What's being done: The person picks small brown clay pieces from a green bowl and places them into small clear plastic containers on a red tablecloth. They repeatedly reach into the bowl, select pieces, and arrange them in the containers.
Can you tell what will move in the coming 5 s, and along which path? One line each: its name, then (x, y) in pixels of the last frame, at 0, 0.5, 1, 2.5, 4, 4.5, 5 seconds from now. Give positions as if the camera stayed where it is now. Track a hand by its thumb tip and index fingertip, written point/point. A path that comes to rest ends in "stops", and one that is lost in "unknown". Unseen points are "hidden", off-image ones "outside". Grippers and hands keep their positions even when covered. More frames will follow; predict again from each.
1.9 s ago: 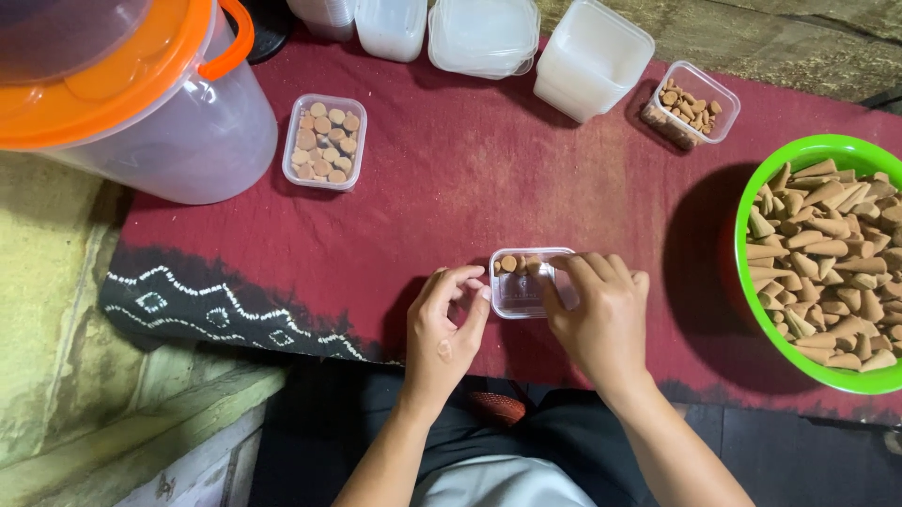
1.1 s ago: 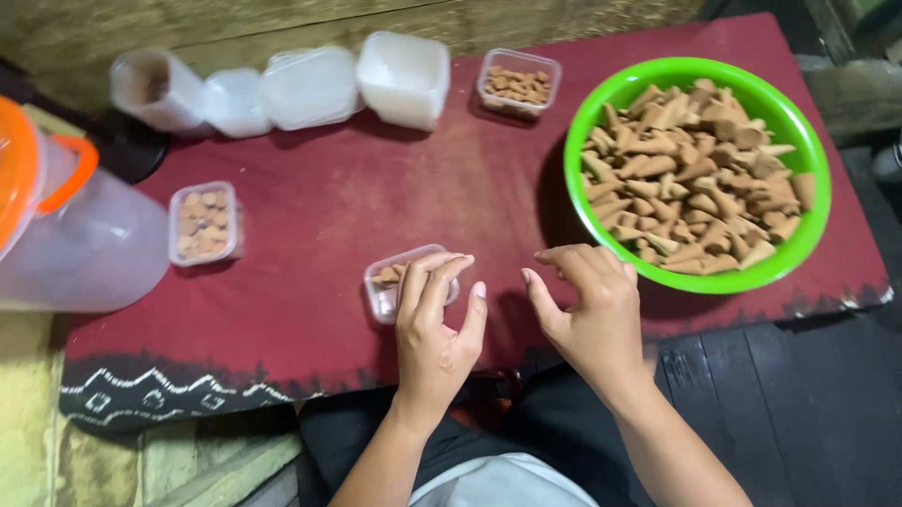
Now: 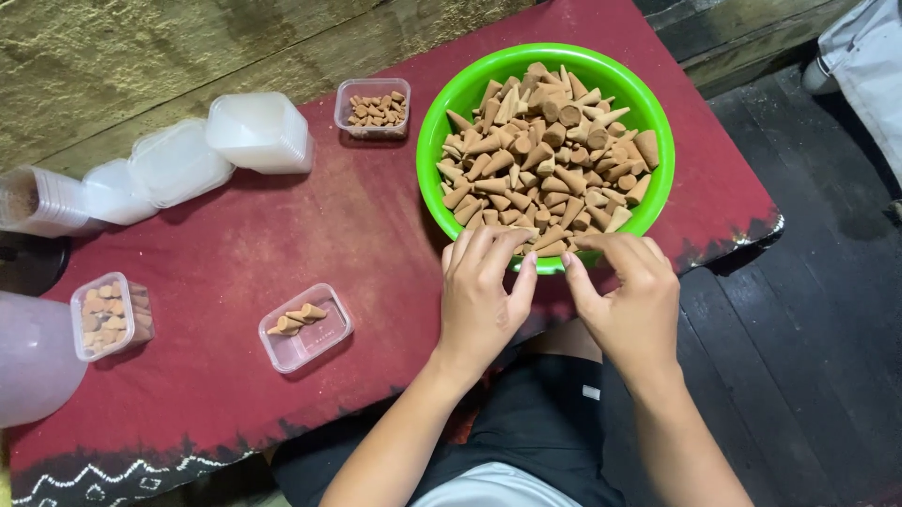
brown clay cone: hidden hidden hidden (360, 376) (339, 393) (321, 393) (318, 391)
left hand: (530, 257)/(534, 240) (514, 247)/(527, 232) (514, 247)/(523, 241) (355, 393)/(345, 373) (326, 407)/(330, 385) (311, 409)/(315, 379) (307, 407)/(312, 383)
right hand: (565, 255)/(575, 248) (603, 234)/(603, 223) (603, 222)/(605, 207) (390, 365)/(394, 353) (367, 391)/(361, 376) (359, 389)/(350, 388) (347, 389)/(343, 379)

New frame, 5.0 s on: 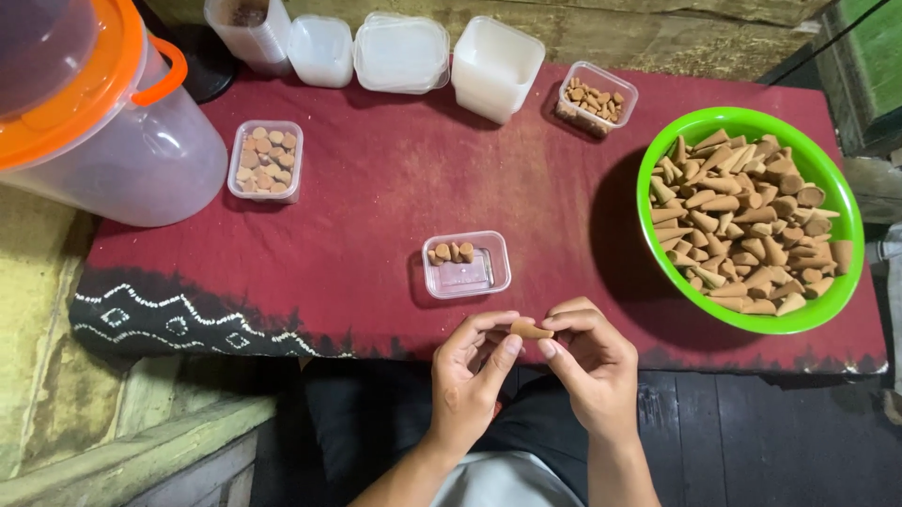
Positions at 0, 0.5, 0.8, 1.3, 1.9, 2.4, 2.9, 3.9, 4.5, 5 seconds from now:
brown clay cone: (530, 330) (502, 334) (507, 343) (504, 342) (504, 272) (481, 247) stops
left hand: (520, 339)/(521, 319) (488, 338)/(492, 321) (505, 354)/(494, 334) (491, 353)/(484, 332) (446, 311)/(451, 299) (418, 296)/(425, 285) (417, 293)/(426, 281) (433, 301)/(439, 292) (594, 293)/(597, 274) (735, 259)/(749, 252)
right hand: (543, 339)/(543, 328) (509, 345)/(514, 335) (523, 342)/(522, 334) (527, 345)/(529, 339) (512, 273)/(516, 269) (488, 247)/(487, 236) (483, 246)/(485, 237) (513, 251)/(511, 243) (645, 275)/(646, 270) (771, 270)/(783, 278)

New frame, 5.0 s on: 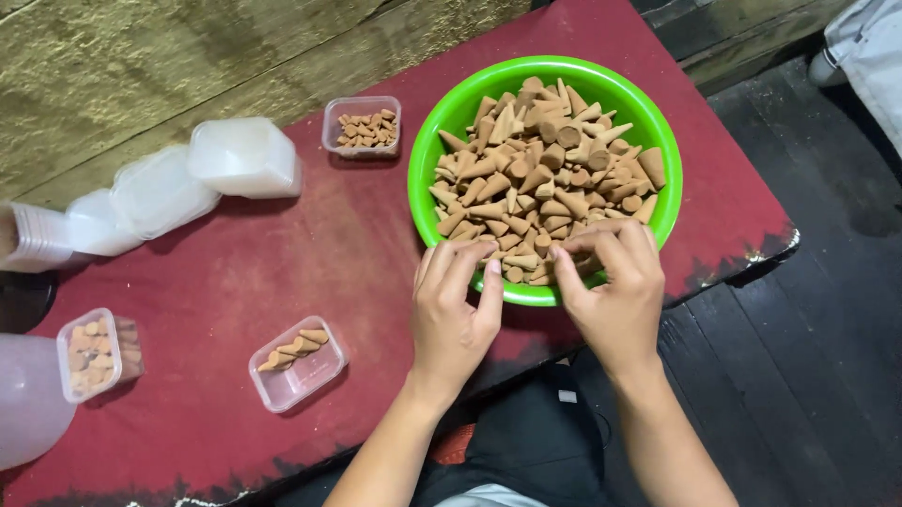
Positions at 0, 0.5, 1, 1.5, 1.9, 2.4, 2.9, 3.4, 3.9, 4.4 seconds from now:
pale tan clay cone: hidden hidden hidden (522, 222) (532, 268) (488, 316) (372, 366) (322, 386) (330, 390) (255, 370)
left hand: (494, 262)/(499, 250) (519, 226)/(510, 219) (511, 216)/(507, 215) (509, 241)/(506, 238) (521, 278)/(519, 273) (461, 311)/(464, 305) (386, 353)/(388, 347) (340, 365)/(344, 361) (340, 392)/(351, 389) (249, 416)/(228, 407)
right hand: (554, 243)/(564, 249) (584, 222)/(595, 218) (582, 223)/(590, 220) (581, 224)/(587, 223) (547, 271)/(550, 246) (508, 312)/(509, 295) (415, 354)/(412, 332) (372, 372)/(370, 352) (387, 377)/(387, 355) (303, 348)/(290, 351)

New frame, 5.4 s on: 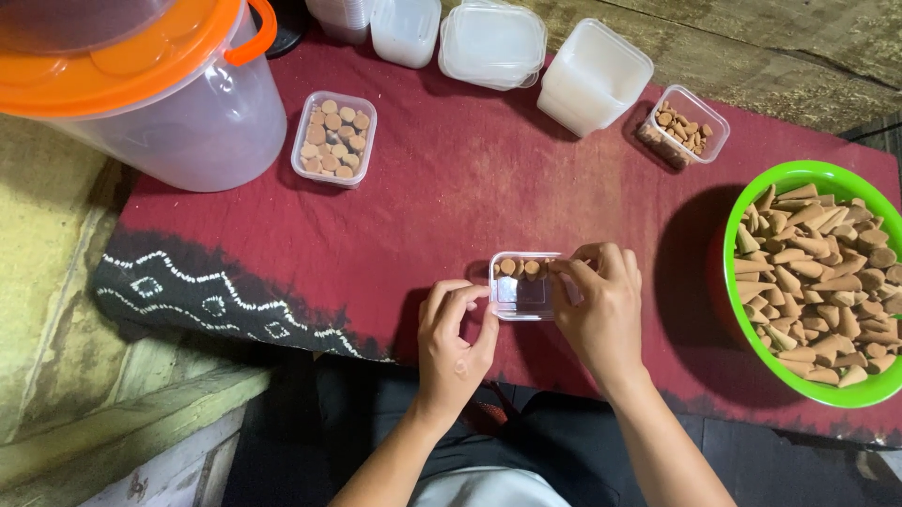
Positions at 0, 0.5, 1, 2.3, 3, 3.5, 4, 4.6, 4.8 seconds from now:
brown clay cone: hidden hidden hidden hidden hidden (870, 323) (853, 327) (853, 340) (842, 363)
left hand: (491, 305)/(491, 296) (487, 305)/(491, 297) (490, 306)/(495, 298) (589, 320)/(595, 307) (797, 371)/(818, 345) (822, 352)/(841, 329) (835, 355)/(840, 325) (834, 391)/(852, 359) (808, 400)/(818, 371)
right hand: (558, 277)/(556, 272) (560, 279)/(558, 271) (559, 279)/(560, 275) (647, 321)/(656, 312) (833, 357)/(846, 355) (854, 349)/(874, 344) (829, 334)/(859, 327) (845, 346)/(850, 336) (825, 367)/(839, 361)

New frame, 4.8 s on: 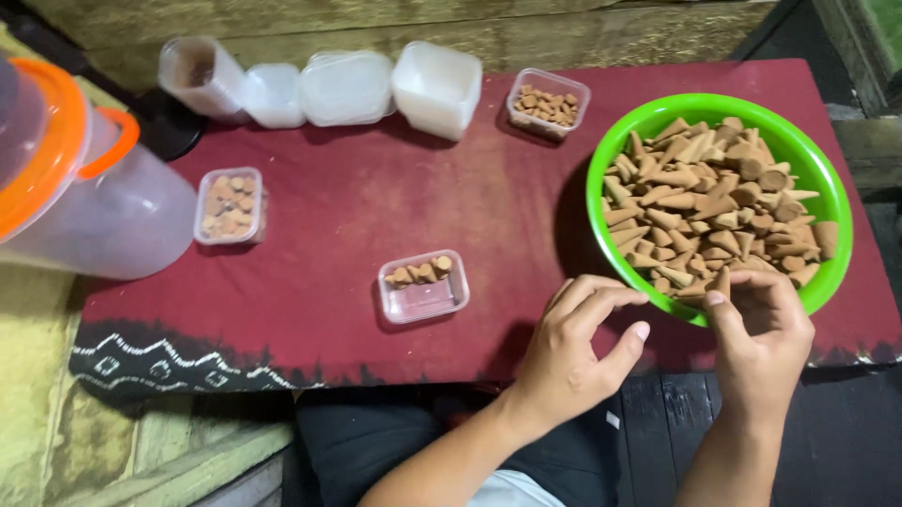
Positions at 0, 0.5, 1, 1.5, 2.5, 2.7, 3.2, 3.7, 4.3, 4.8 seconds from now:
brown clay cone: (722, 283) (561, 298) (452, 302) (431, 319) (489, 404) (469, 400) (424, 364) (399, 289) (392, 322) (417, 302)
left hand: (640, 326)/(644, 296) (531, 339)/(535, 311) (436, 325)/(429, 306) (408, 337)/(401, 316) (434, 428)/(436, 406) (431, 425)/(436, 407) (397, 378)/(403, 361) (370, 321)/(370, 304) (390, 322)/(370, 309) (387, 324)/(370, 298)
right hand: (714, 292)/(724, 282) (553, 302)/(563, 299) (461, 313)/(472, 280) (457, 320)/(459, 312) (503, 408)/(507, 402) (482, 404)/(488, 398) (441, 361)/(445, 359) (408, 296)/(399, 289) (403, 327)/(406, 321) (410, 302)/(412, 296)

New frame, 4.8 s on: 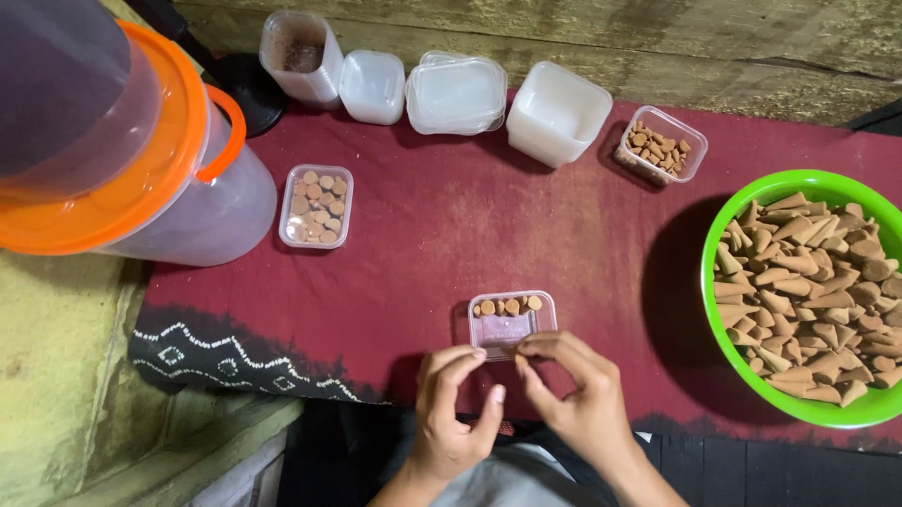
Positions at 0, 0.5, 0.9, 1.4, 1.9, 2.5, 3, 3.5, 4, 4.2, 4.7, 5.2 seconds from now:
brown clay cone: (520, 361) (490, 323) (485, 322) stops
light brown clay cone: hidden hidden hidden hidden hidden hidden hidden hidden hidden (789, 358) (786, 438) (640, 466)
left hand: (496, 387)/(480, 356) (467, 360)/(467, 345) (466, 357)/(471, 345) (464, 359)/(469, 345) (463, 362)/(469, 348) (482, 372)/(476, 348) (587, 424)/(580, 429) (705, 421)/(701, 410) (758, 354)/(754, 345) (736, 345)/(735, 338) (800, 450)/(797, 437) (635, 482)/(629, 456)
right hand: (517, 363)/(520, 357) (492, 335)/(496, 334) (482, 336)/(484, 333) (486, 330)/(491, 334) (491, 331)/(486, 329) (534, 351)/(535, 357) (617, 401)/(618, 417) (765, 420)/(759, 418) (782, 370)/(795, 357) (786, 368)/(798, 360) (784, 432)/(782, 422) (654, 472)/(656, 458)

